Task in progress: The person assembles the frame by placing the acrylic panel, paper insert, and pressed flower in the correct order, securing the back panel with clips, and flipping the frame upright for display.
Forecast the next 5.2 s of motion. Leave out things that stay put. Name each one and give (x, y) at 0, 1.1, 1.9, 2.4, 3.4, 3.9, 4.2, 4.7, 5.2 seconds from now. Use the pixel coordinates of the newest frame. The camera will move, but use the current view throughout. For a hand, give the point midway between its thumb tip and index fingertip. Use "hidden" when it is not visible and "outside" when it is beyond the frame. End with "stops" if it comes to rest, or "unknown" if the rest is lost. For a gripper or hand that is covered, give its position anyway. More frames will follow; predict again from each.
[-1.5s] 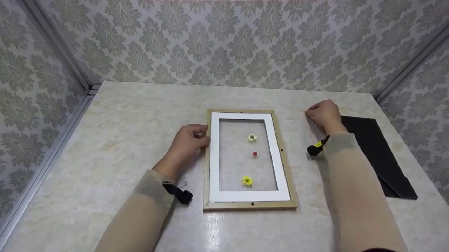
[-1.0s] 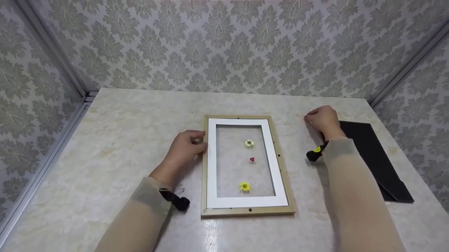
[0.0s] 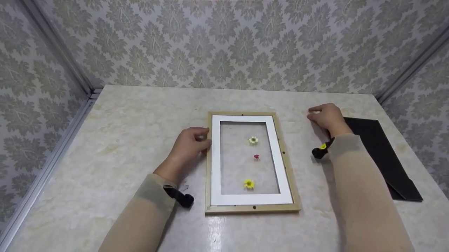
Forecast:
small peach flower: (309, 113) (306, 115) (264, 116) (237, 142) (238, 150) stops
black back panel with stand: (379, 157) (379, 157) (379, 157) (379, 157) (379, 157) (379, 157) (379, 157) (367, 159) (360, 157)
right hand: (304, 112) (303, 114) (260, 117) (232, 140) (265, 143) (347, 130) (380, 150) (379, 154) (367, 156)

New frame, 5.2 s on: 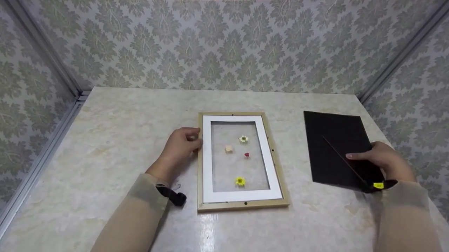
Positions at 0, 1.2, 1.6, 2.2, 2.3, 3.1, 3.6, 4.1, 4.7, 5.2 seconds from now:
black back panel with stand: (341, 148) (327, 138) (328, 123) (301, 123) (294, 126) (242, 150) (240, 153) (240, 152) (238, 154) (238, 155)
right hand: (350, 152) (352, 131) (358, 122) (332, 117) (325, 118) (271, 137) (267, 140) (268, 141) (265, 148) (264, 153)

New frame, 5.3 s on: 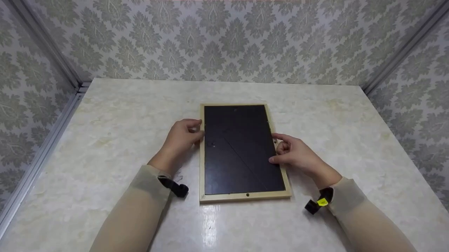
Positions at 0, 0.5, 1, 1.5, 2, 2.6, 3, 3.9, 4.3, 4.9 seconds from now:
left hand: (200, 126) (200, 126) (202, 127) (202, 127) (205, 130) stops
right hand: (267, 145) (267, 144) (265, 145) (265, 141) (265, 138) (264, 132) (262, 132) (272, 151) (273, 152) (273, 147)

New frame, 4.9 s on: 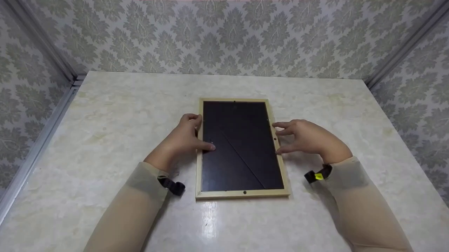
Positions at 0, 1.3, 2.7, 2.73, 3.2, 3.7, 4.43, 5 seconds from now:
left hand: (204, 129) (205, 129) (198, 122) (197, 121) (197, 114) (198, 112) (199, 116) (200, 116)
right hand: (272, 143) (276, 152) (271, 161) (271, 160) (270, 157) (272, 160) (271, 155) (271, 155)

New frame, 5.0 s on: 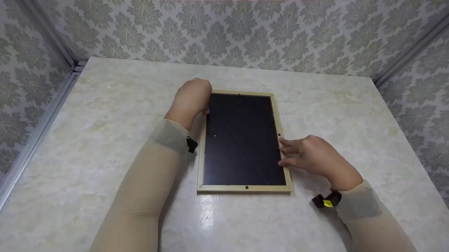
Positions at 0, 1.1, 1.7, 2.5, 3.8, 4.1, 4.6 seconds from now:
left hand: (204, 108) (206, 116) (202, 130) (202, 133) (202, 142) (202, 144) (202, 148)

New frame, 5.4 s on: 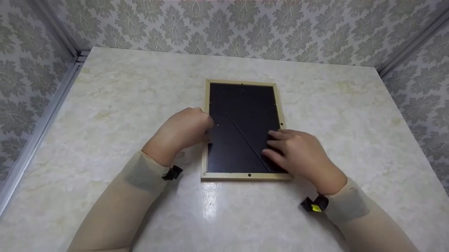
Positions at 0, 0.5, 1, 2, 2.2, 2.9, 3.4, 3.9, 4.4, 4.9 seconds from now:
left hand: (206, 140) (204, 143) (204, 143) (210, 153) stops
right hand: (260, 147) (238, 157) (235, 155) (248, 112) (253, 95) (247, 96) (247, 97) (247, 94) stops

